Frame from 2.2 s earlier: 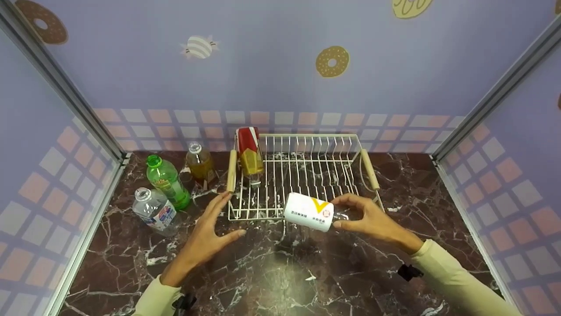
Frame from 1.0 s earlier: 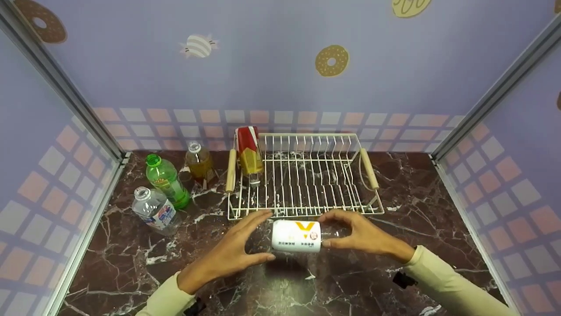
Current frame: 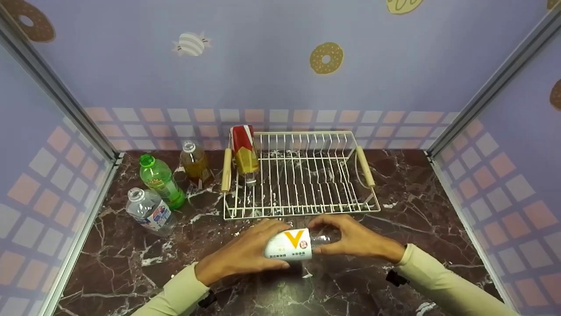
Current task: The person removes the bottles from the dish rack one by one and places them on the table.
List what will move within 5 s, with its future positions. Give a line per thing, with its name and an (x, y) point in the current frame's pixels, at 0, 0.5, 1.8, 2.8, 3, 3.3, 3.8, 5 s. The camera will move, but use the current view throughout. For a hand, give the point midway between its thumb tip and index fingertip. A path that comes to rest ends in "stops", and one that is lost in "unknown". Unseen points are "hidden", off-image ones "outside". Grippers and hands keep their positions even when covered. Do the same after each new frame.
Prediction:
clear bottle with white and orange label: (294, 244) (292, 248) (283, 252) (258, 240) (254, 239) (244, 237) (223, 236) (181, 237)
left hand: (286, 243) (288, 248) (279, 253) (258, 240) (254, 238) (244, 234) (224, 233) (182, 232)
right hand: (308, 237) (304, 242) (300, 236) (312, 220) (315, 218) (316, 216) (319, 214) (320, 212)

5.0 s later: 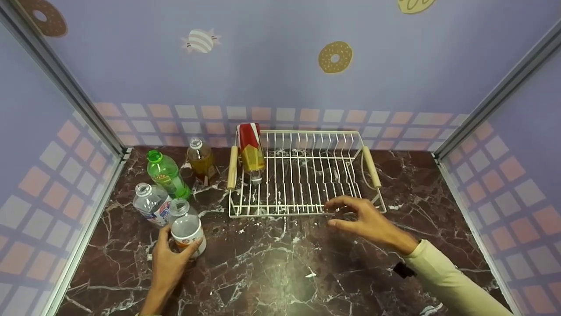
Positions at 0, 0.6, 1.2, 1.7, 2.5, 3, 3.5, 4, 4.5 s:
clear bottle with white and orange label: (187, 233) (166, 237) (162, 237) (164, 230) stops
left hand: (187, 228) (168, 233) (155, 230) (140, 211) (200, 188) (230, 193) (237, 197) (238, 193) (240, 192)
right hand: (324, 212) (323, 211) (324, 212) (324, 209) (326, 202) (328, 198) (328, 196) (328, 194) (327, 192)

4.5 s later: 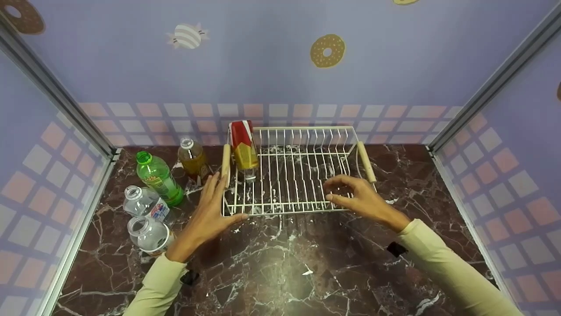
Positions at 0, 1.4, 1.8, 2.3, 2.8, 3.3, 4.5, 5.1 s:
right hand: (323, 188) (303, 168) (293, 163) (283, 153) (270, 152) (257, 152) (241, 148) (246, 150)

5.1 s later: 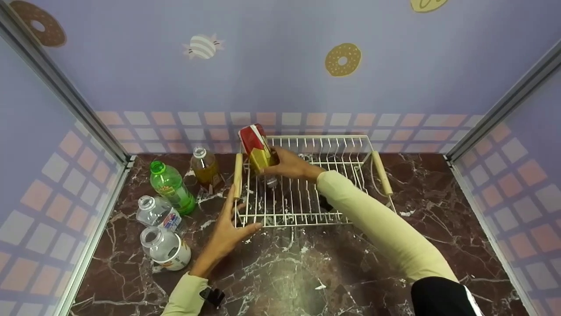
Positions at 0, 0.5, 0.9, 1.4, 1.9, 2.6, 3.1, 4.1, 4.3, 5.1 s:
bottle with red and yellow label: (259, 153) (266, 154) (275, 161) (287, 171) (302, 179) (311, 197) (314, 208) (316, 219) (316, 221) (312, 228)
left hand: (244, 200) (244, 200) (244, 200) (244, 200) (244, 200) (243, 200) (244, 200) (246, 202) (251, 205) (276, 221)
right hand: (258, 160) (267, 162) (278, 166) (292, 179) (307, 188) (322, 202) (327, 207) (331, 210) (331, 212) (327, 219)

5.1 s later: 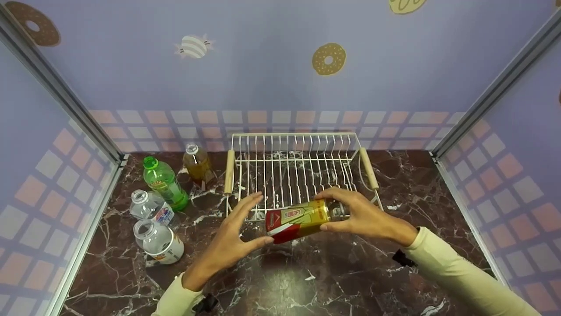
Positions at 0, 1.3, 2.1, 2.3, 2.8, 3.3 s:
bottle with red and yellow label: (301, 219) (301, 238) (304, 238) (302, 238) (292, 237) (285, 237)
left hand: (266, 213) (293, 236) (299, 237) (299, 238) (289, 235) (282, 234)
right hand: (315, 211) (310, 229) (305, 222) (302, 224) (303, 221) (312, 218)

